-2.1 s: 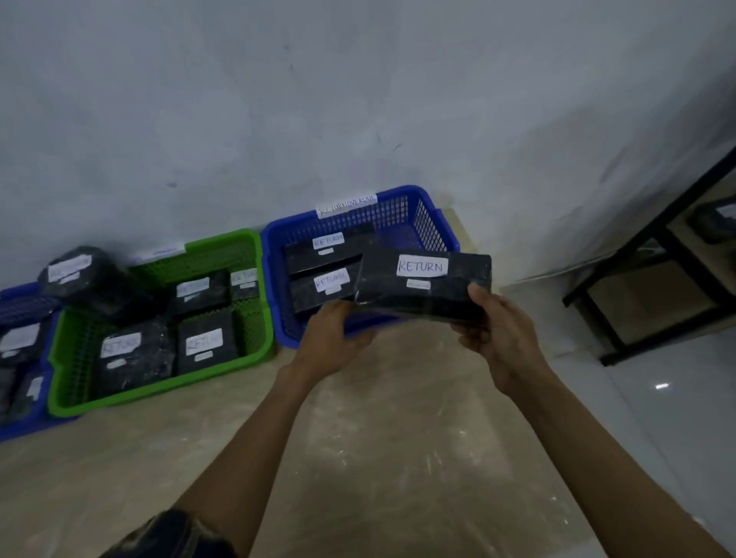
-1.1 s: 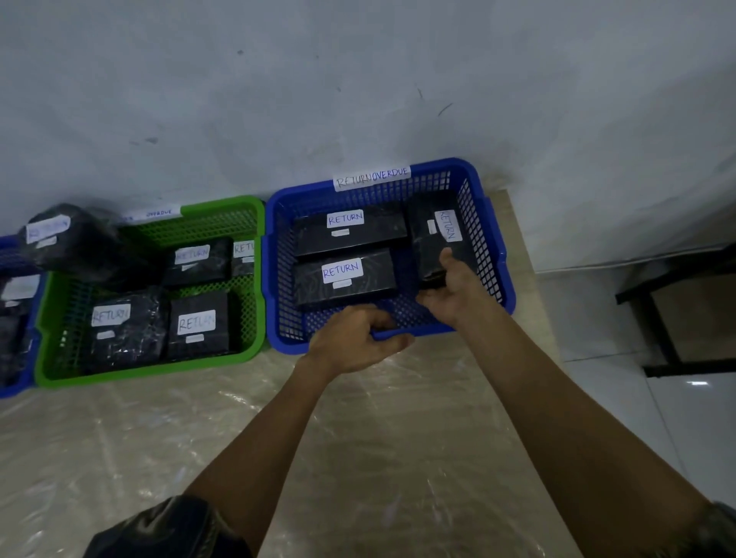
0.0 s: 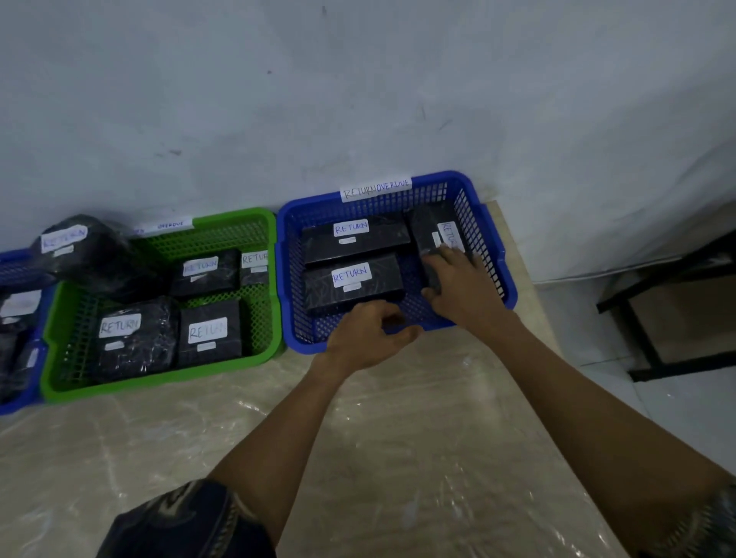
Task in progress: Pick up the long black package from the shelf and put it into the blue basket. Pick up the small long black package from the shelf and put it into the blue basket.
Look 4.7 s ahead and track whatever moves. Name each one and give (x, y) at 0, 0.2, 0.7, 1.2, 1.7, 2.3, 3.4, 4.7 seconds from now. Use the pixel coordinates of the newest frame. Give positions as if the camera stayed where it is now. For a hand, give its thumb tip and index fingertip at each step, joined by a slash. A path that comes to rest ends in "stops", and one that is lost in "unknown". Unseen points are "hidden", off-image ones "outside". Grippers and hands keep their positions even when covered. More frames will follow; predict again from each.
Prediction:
left hand: (421, 326)/(404, 328) (403, 324)/(393, 329) (262, 536)/(257, 516) outside outside outside outside outside
right hand: (424, 290)/(427, 252) (419, 302)/(421, 276) (337, 524)/(339, 494) outside outside outside outside outside

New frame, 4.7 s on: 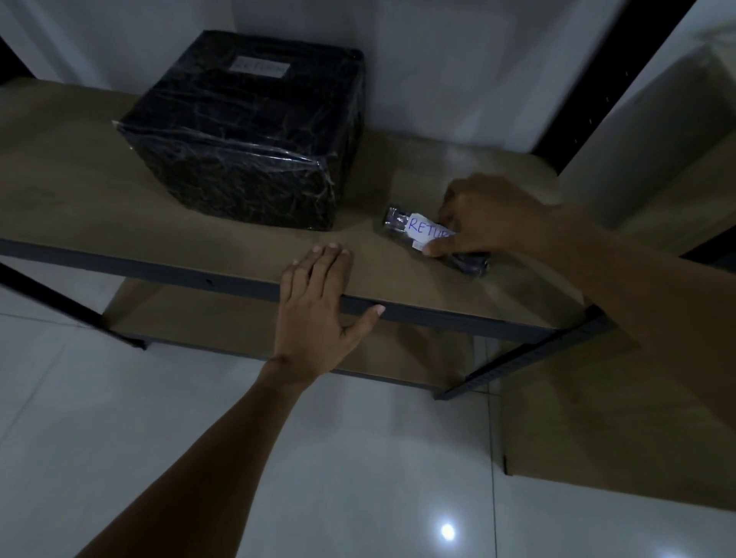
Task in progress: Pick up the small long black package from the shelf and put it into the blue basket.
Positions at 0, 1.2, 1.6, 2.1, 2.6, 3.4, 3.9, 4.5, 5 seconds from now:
small slim black package with RETURN label: (435, 239) (501, 344) hidden hidden hidden hidden hidden hidden outside
left hand: (378, 300)/(342, 252) (377, 358)/(367, 316) unknown
right hand: (423, 253)/(445, 233) (504, 390)/(516, 337) unknown

